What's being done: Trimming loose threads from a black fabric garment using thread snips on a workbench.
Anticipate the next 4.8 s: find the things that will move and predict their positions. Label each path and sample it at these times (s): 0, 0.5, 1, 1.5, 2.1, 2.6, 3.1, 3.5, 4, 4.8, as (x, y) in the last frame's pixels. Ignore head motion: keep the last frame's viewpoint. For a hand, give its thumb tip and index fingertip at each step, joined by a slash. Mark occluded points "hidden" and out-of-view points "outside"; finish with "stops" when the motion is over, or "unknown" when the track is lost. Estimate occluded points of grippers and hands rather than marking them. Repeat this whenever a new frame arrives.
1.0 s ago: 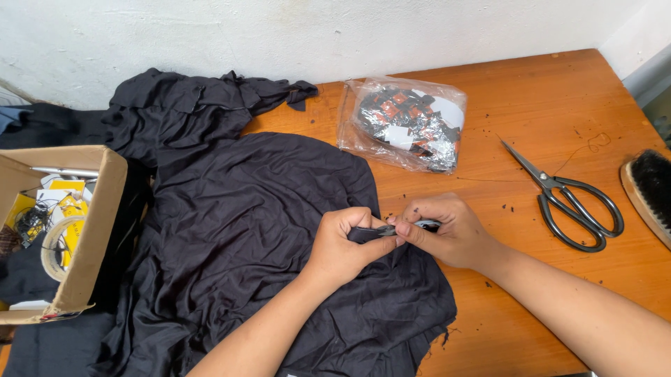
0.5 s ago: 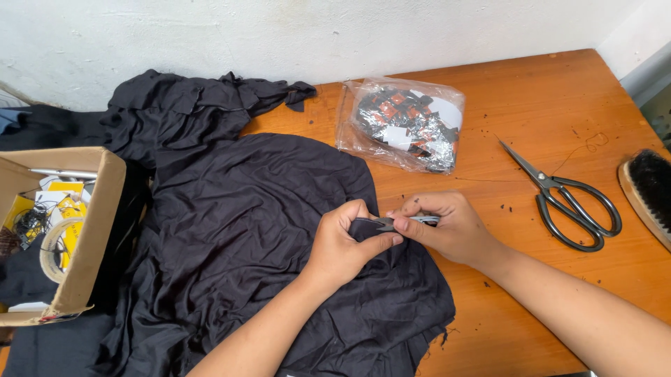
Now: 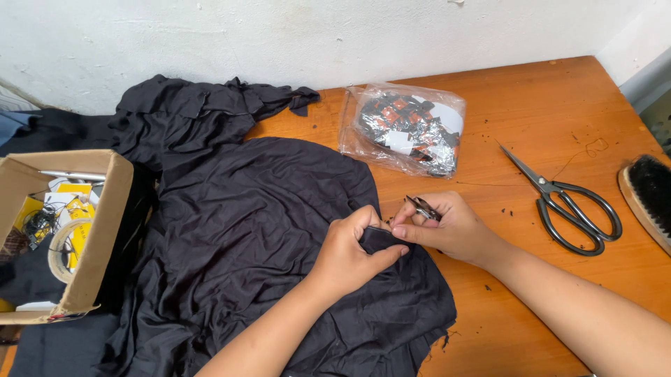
small metal thread snips: (424, 208) (423, 218) (462, 202) (446, 207) (437, 214) (426, 224) (412, 218) (412, 228) (406, 234) (404, 234)
left hand: (402, 249)/(378, 244) (400, 251)/(386, 241) (397, 256)/(362, 249) (349, 206)/(325, 224) (378, 218)/(379, 222) (423, 260)/(391, 233) (404, 241)/(370, 227) (394, 236)/(362, 224) (393, 240)/(361, 228) (401, 245)/(371, 232)
right hand: (394, 231)/(396, 224) (393, 245)/(393, 230) (439, 227)/(441, 226) (424, 229)/(428, 231) (416, 235)/(419, 238) (402, 238)/(406, 239) (420, 210)/(399, 226) (421, 210)/(399, 237) (412, 214)/(408, 249) (411, 213)/(418, 250)

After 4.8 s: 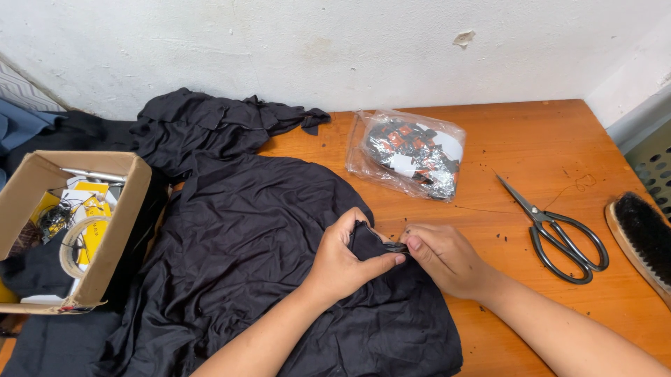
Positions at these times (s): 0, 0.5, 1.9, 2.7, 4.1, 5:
small metal thread snips: (405, 247) (405, 247) (411, 236) (425, 237) (413, 242) (414, 242)
left hand: (401, 258)/(374, 244) (400, 255)/(373, 242) (399, 253)/(372, 242) (394, 245)/(361, 246) stops
right hand: (412, 227)/(416, 263) (413, 225)/(420, 262) (421, 218)/(414, 251) (402, 249)/(413, 253) (402, 249)/(401, 240) (405, 249)/(399, 241)

